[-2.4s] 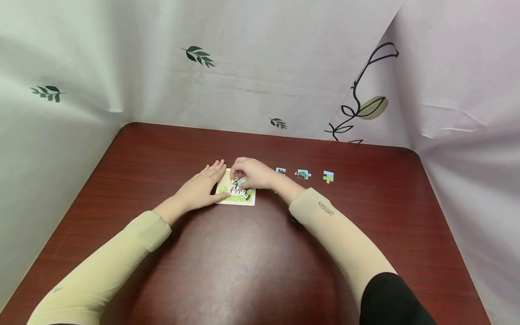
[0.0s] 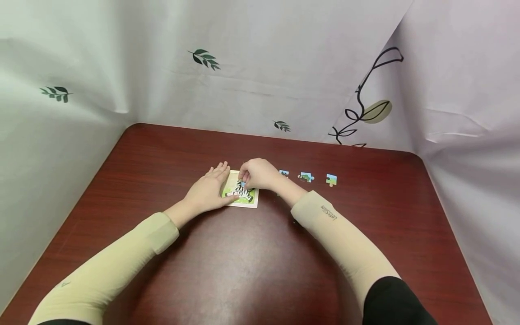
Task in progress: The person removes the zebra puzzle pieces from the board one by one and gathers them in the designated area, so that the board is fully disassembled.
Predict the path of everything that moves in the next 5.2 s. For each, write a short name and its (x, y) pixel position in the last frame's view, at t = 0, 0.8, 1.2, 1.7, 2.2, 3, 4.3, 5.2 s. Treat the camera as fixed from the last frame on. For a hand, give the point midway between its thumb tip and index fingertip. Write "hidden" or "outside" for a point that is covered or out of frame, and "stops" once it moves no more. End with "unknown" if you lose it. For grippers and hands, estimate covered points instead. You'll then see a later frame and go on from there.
puzzle piece with striped zebra body: (241, 188) (241, 187) (243, 182) (278, 175) (303, 187) (307, 194) hidden (309, 194)
right hand: (238, 184) (235, 186) (238, 175) (274, 168) (300, 183) (304, 189) (256, 183) (245, 189)

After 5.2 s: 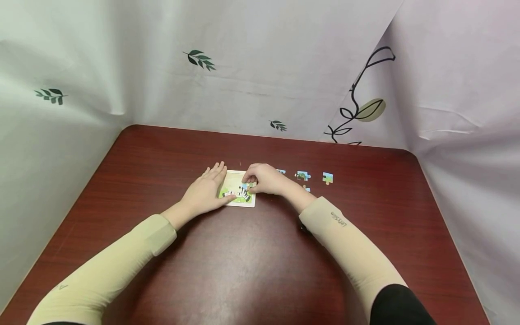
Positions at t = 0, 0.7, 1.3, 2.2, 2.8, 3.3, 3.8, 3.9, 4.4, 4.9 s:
blue and green puzzle piece with zebra rump: (246, 187) (246, 186) (247, 185) (311, 188) (329, 196) stops
right hand: (241, 188) (241, 186) (242, 184) (308, 186) (327, 195) (328, 195) (327, 195) (328, 195) (319, 187) (267, 184)

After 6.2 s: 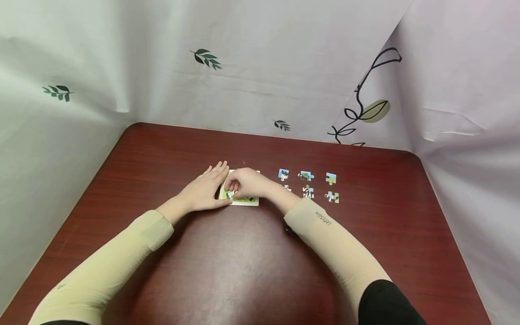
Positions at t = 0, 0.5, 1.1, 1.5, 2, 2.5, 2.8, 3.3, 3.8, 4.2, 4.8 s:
green corner puzzle piece with zebra front hoof: (227, 195) (227, 194) (228, 192) (230, 192) (231, 192) (235, 193) (235, 191) (241, 187) (274, 196) (287, 213) (285, 211)
right hand: (226, 195) (222, 194) (224, 195) (225, 191) (228, 192) (231, 193) (231, 193) (240, 189) (274, 197) (285, 212) (282, 208)

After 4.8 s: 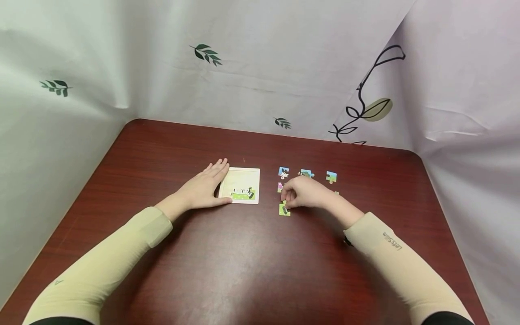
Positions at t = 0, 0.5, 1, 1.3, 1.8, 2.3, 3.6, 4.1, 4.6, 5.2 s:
right hand: (282, 206) (281, 205) (271, 196) (252, 191) (237, 194) (233, 194) (235, 195) (236, 193) stops

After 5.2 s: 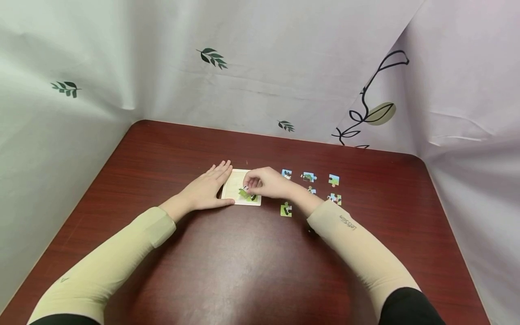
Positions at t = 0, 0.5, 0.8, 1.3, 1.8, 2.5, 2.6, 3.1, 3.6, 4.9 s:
green edge puzzle piece with zebra legs: (246, 193) (263, 192) (288, 193) (313, 207) (315, 216) (314, 216) (314, 216) (313, 216) (313, 216) hidden
right hand: (241, 192) (262, 190) (286, 192) (310, 205) (313, 213) (312, 214) (310, 213) (283, 197) (257, 194) (247, 196)

